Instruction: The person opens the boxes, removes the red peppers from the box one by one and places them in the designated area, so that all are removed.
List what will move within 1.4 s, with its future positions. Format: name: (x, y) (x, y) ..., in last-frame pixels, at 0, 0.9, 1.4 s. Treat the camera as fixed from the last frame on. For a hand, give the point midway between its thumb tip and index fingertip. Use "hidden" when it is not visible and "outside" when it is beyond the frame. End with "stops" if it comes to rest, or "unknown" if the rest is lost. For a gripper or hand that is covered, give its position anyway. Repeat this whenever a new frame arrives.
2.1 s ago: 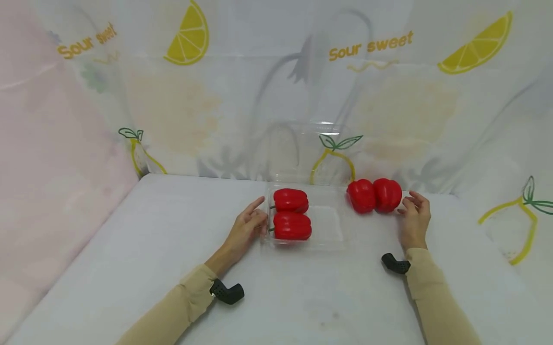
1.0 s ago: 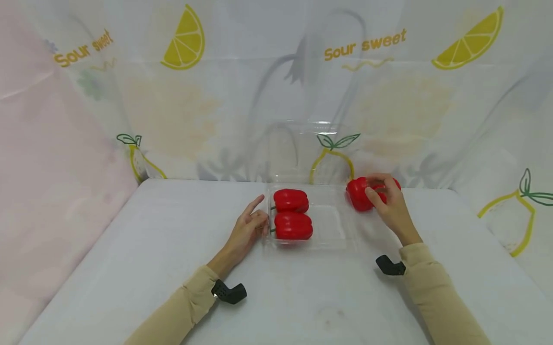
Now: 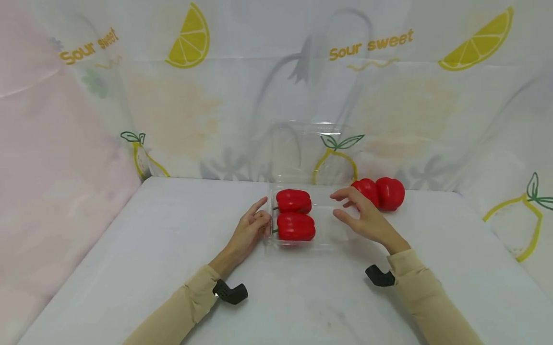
right hand: (328, 207) (299, 222) (294, 226)

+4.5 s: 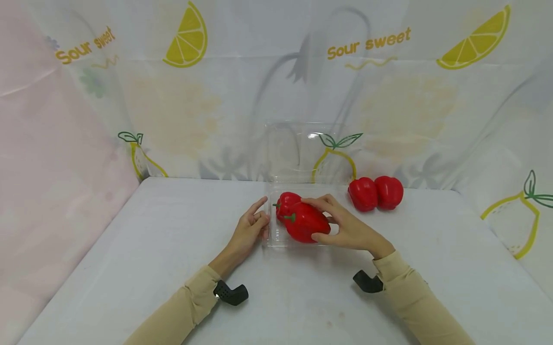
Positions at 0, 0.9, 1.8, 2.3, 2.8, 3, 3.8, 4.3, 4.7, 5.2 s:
red bell pepper: (307, 222) (315, 218) (341, 205) (359, 200) (366, 195) (369, 197) (375, 215) (376, 220) stops
right hand: (303, 221) (314, 215) (343, 199) (360, 195) (369, 189) (370, 191) (376, 209) (378, 213) stops

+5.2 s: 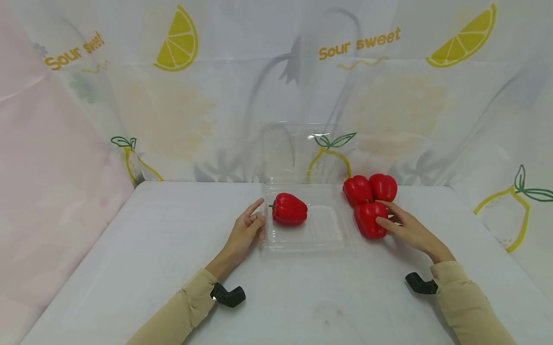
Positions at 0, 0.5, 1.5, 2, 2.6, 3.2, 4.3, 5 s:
right hand: (373, 212) (371, 212) (371, 212) (386, 196) (356, 206) (334, 215) (303, 216) (288, 213)

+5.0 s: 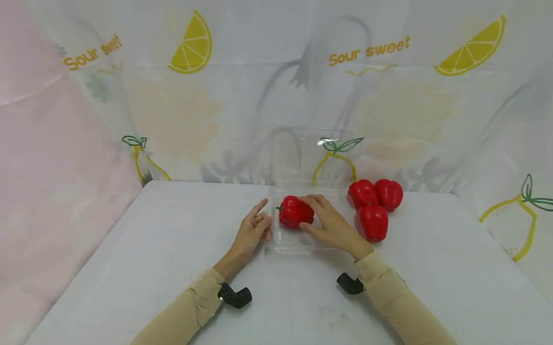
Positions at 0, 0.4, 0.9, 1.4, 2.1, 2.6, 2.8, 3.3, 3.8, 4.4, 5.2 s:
red bell pepper: (296, 213) (295, 213) (296, 213) (296, 212) (297, 211) (300, 211) (303, 211) (311, 211) (318, 212) (331, 212) (357, 207)
right hand: (295, 215) (290, 214) (284, 213) (284, 214) (287, 213) (291, 210) (295, 211) (303, 209) (313, 208) (329, 207) (361, 197)

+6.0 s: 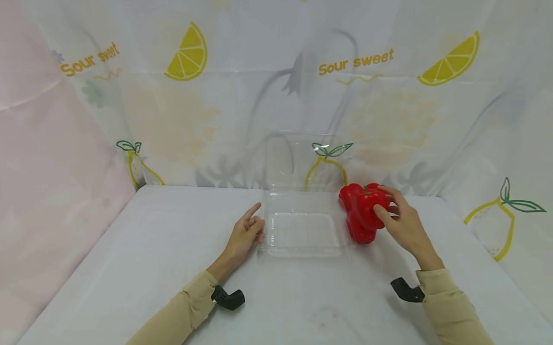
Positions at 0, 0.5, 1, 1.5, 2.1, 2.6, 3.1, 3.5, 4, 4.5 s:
red bell pepper: (371, 207) (381, 210) (391, 211) (396, 214) (395, 218) (393, 223) stops
right hand: (373, 197) (386, 198) (397, 199) (402, 201) (398, 206) (394, 211) (392, 214) stops

